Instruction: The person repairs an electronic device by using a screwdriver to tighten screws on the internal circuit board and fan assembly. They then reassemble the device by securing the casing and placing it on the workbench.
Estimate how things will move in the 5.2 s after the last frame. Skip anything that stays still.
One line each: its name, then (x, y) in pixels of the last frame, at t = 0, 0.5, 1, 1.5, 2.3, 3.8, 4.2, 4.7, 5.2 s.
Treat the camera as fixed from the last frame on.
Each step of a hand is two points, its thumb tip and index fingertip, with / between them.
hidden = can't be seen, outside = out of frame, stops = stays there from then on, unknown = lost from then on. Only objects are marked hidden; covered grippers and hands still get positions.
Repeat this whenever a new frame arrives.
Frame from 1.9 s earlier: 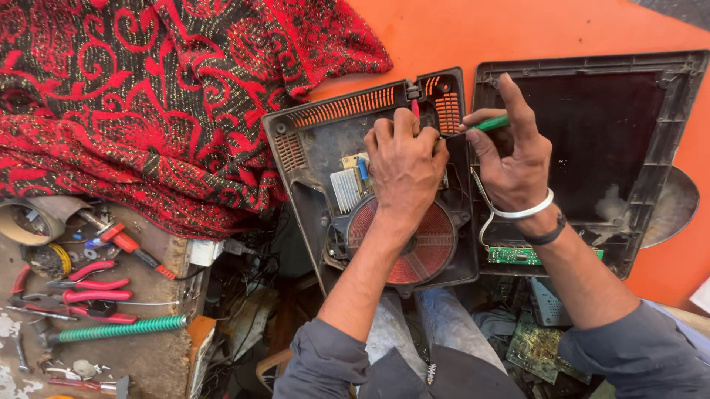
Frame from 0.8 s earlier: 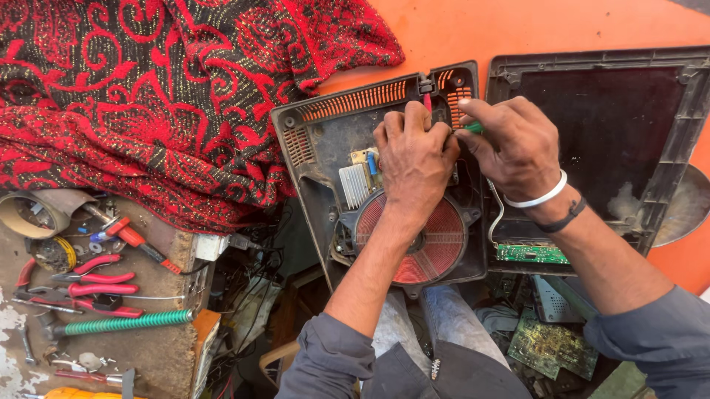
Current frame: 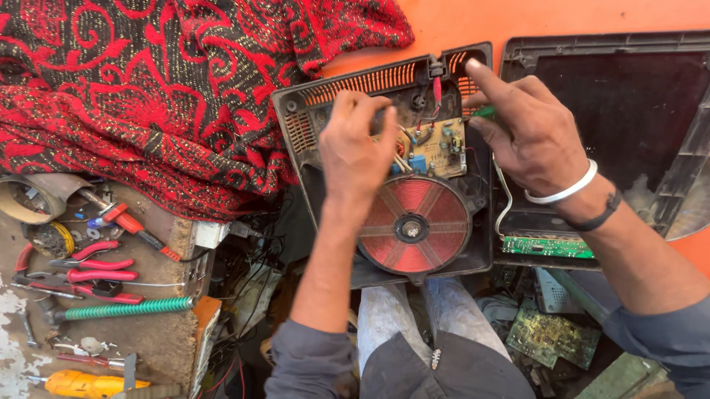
small green-handled screwdriver: (484, 112) (468, 114) (463, 121) (458, 128) (456, 132) hidden hidden hidden hidden
left hand: (394, 113)/(388, 108) (379, 95)/(375, 92) (378, 95)/(373, 94) (380, 94)/(375, 93) (379, 96)/(374, 96) (376, 100)/(372, 99) (375, 98)/(369, 98) (370, 97)/(365, 97) (368, 91)/(364, 90)
right hand: (471, 126)/(472, 70) (459, 122)/(466, 73) (451, 122)/(466, 75) (465, 119)/(477, 74) (466, 143)/(495, 135) (474, 137)/(503, 142) (475, 142)/(485, 128) (471, 141)/(492, 135) (469, 133)/(475, 122)

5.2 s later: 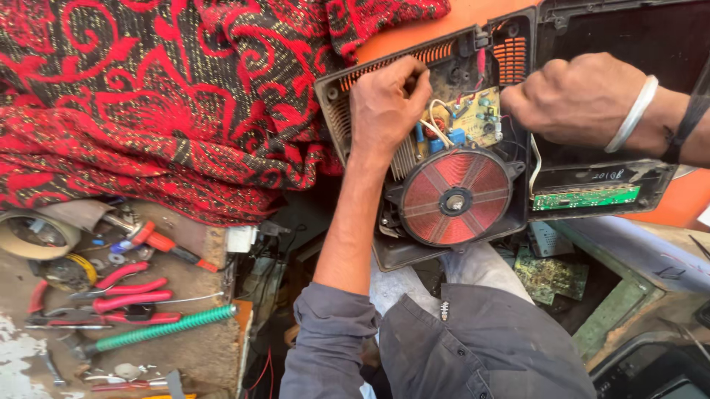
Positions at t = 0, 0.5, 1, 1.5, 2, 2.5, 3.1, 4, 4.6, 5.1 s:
small green-handled screwdriver: hidden (518, 90) (495, 100) (613, 143) (588, 153) stops
round copper induction coil: (455, 201) (455, 201) (455, 201) (455, 201) (453, 218) (480, 220) (445, 197) (445, 178) (436, 180) (443, 174)
left hand: (427, 73)/(423, 72) (426, 70)/(421, 70) (423, 81)/(418, 76) (404, 213)/(396, 192) (392, 225)/(391, 196) (409, 237)/(404, 219) (390, 243)/(372, 232) (384, 220)/(371, 209) (389, 220)/(378, 204) (391, 218)/(376, 200)
right hand: (532, 105)/(538, 93) (507, 104)/(532, 91) (508, 93)/(526, 107) (604, 149)/(617, 143) (524, 197)/(534, 185) (542, 190)/(552, 176) (486, 134)/(487, 107) (499, 133)/(499, 117) (499, 229)/(520, 199) (502, 213)/(513, 189)

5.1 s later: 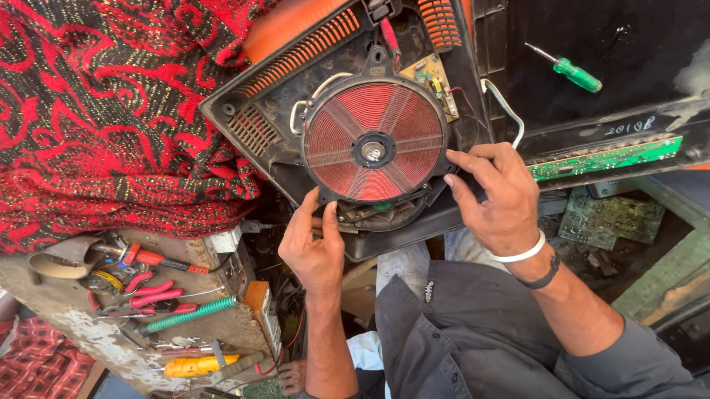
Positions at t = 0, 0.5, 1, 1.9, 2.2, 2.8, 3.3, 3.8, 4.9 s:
round copper induction coil: (374, 147) (369, 147) (344, 133) (377, 162) stops
left hand: (333, 203)/(314, 187) (317, 200)/(312, 186) (299, 201)/(282, 185) (199, 296)/(194, 301) (199, 287)/(197, 287) (201, 293)/(194, 294) (218, 277)/(211, 277) (186, 311)/(184, 307) unknown
right hand: (450, 179)/(453, 151) (451, 169)/(445, 150) (447, 159)/(436, 130) (506, 160)/(504, 124) (490, 191)/(493, 153) (490, 173)/(505, 130) (483, 174)/(502, 127) (487, 170)/(505, 124) (492, 180)/(510, 139)

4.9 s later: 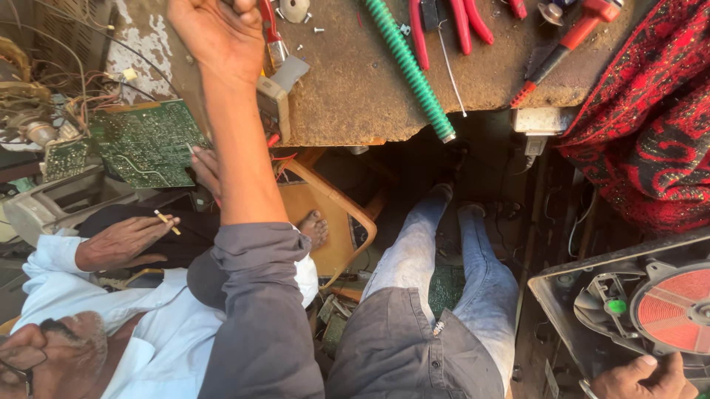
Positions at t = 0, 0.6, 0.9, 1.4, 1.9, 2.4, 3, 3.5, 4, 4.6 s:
round copper induction coil: (692, 311) (692, 311) (692, 311) (692, 311) (692, 311) (692, 311) (692, 311) (692, 311) (663, 310) (649, 303)
right hand: (646, 359)/(669, 353) (642, 355)/(663, 352) (631, 357)/(651, 354) (623, 357)/(646, 354) (630, 347)/(649, 341) (633, 339)/(648, 335) (652, 378)/(677, 374) (705, 359)/(706, 353) outside outside

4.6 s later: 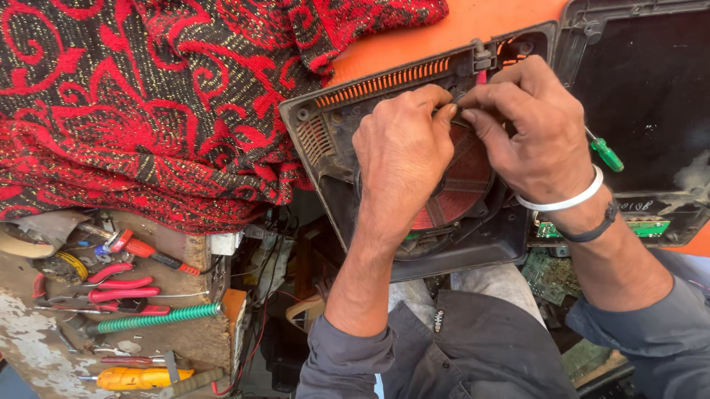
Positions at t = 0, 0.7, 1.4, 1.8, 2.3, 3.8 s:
round copper induction coil: (438, 177) (448, 183) (416, 168) stops
small silver screw: hidden hidden (446, 221) (456, 223) (463, 222) hidden
left hand: (453, 105)/(447, 103) (448, 103)/(448, 82) (410, 214)/(454, 168) (449, 229)/(456, 177) (452, 224)/(456, 209) (309, 166)/(306, 161)
right hand: (471, 113)/(476, 99) (461, 105)/(473, 93) (453, 233)/(460, 213) (460, 230)/(469, 212) (478, 225)/(475, 217) (530, 81)/(518, 93)

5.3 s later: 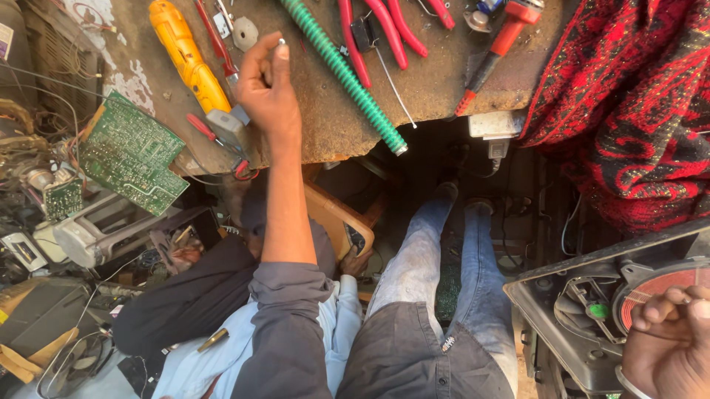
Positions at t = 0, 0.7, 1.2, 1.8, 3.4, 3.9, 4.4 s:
hammer with green ribbed handle: (338, 69) (338, 69) (385, 91) (322, 72) stops
grey multimeter with stand: (230, 133) (230, 133) (230, 133) (257, 159) (249, 93) (216, 162) (216, 162)
small silver screw: (282, 42) hidden hidden hidden hidden hidden (670, 339)
left hand: (288, 47)/(276, 32) (295, 33)/(275, 14) (389, 48)/(372, 29) (309, 162)/(265, 148) (296, 111)/(293, 106) (358, 188)/(364, 201) (667, 331)/(667, 348)
right hand: (694, 318)/(687, 313) (696, 311)/(688, 309) (692, 309)/(685, 305) (671, 297)/(664, 296) (680, 312)/(671, 309) outside outside

